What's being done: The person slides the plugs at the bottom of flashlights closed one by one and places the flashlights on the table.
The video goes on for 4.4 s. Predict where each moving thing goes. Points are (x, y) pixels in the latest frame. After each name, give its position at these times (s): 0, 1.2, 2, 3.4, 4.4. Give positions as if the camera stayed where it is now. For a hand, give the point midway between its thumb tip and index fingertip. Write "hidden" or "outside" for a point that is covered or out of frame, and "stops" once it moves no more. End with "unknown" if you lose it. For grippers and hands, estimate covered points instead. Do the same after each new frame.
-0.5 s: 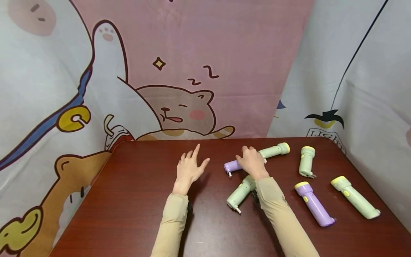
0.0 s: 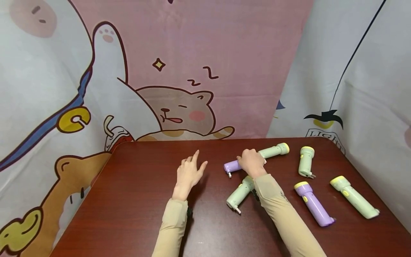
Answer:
small purple flashlight: (238, 165) (241, 162) (239, 155) (230, 150) (228, 149)
left hand: (204, 156) (206, 159) (212, 159) (229, 162) (227, 162)
right hand: (244, 157) (242, 160) (241, 154) (232, 151) (230, 150)

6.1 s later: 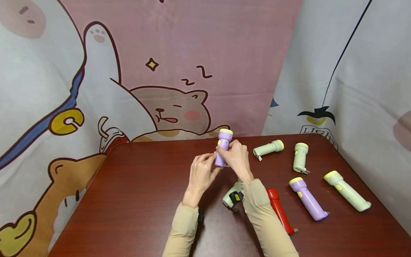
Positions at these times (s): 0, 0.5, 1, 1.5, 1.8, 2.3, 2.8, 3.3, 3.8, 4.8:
small purple flashlight: (223, 148) (222, 148) (222, 149) (221, 149) (221, 149) (221, 150) (220, 150) (221, 150) (221, 152) (192, 156)
left hand: (221, 161) (221, 161) (220, 162) (220, 162) (219, 162) (219, 162) (218, 163) (217, 162) (216, 163) (185, 163)
right hand: (225, 149) (224, 149) (224, 150) (223, 151) (223, 151) (223, 152) (222, 152) (223, 152) (222, 153) (194, 156)

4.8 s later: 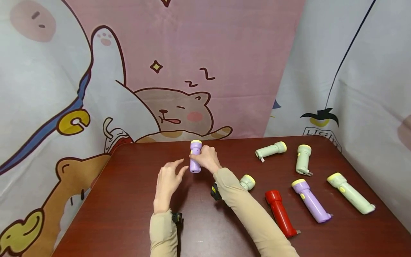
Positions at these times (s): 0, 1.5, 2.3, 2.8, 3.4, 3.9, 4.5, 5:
small purple flashlight: (195, 156) (185, 166) stops
small pale green flashlight: (244, 186) (244, 186) (244, 186) (244, 186) (233, 196) (233, 192) (233, 183) (232, 171)
left hand: (187, 164) (171, 165) (186, 164) (189, 168) stops
right hand: (197, 157) (189, 166) (230, 170) (241, 184) (240, 186) (238, 185) (237, 179) (235, 170)

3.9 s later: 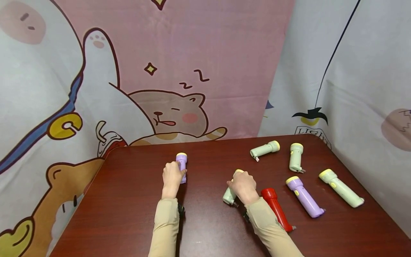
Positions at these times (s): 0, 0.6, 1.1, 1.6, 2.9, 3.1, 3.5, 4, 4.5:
small pale green flashlight: (232, 189) (231, 180) (230, 169) (227, 160) (225, 150) stops
left hand: (185, 170) (185, 170) (185, 168) (185, 166) (216, 161) (221, 164) stops
right hand: (234, 185) (233, 178) (231, 170) (228, 161) (225, 150) stops

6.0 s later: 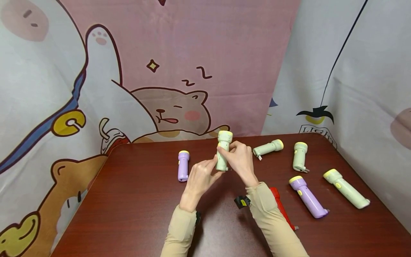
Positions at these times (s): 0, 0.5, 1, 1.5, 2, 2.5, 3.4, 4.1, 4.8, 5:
small pale green flashlight: (223, 151) (223, 151) (223, 150) (224, 151) (224, 151) (224, 151) (224, 151) (221, 152) (210, 156) (207, 157)
left hand: (223, 165) (223, 166) (223, 165) (223, 166) (222, 166) (222, 166) (221, 165) (219, 166) (193, 162) (187, 163)
right hand: (225, 149) (225, 150) (225, 149) (225, 149) (226, 150) (226, 150) (226, 150) (223, 151) (211, 155) (208, 157)

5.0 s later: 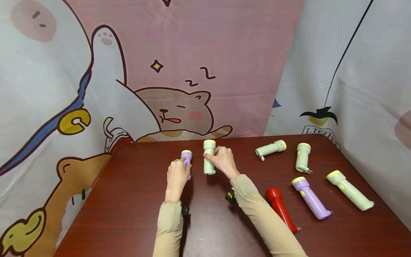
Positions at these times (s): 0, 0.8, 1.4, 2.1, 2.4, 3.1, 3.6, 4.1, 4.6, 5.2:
small pale green flashlight: (209, 157) (201, 163) stops
right hand: (210, 157) (202, 162) (199, 163) (199, 163) (200, 163) (212, 156) (236, 160) (272, 186) (278, 206) (278, 206)

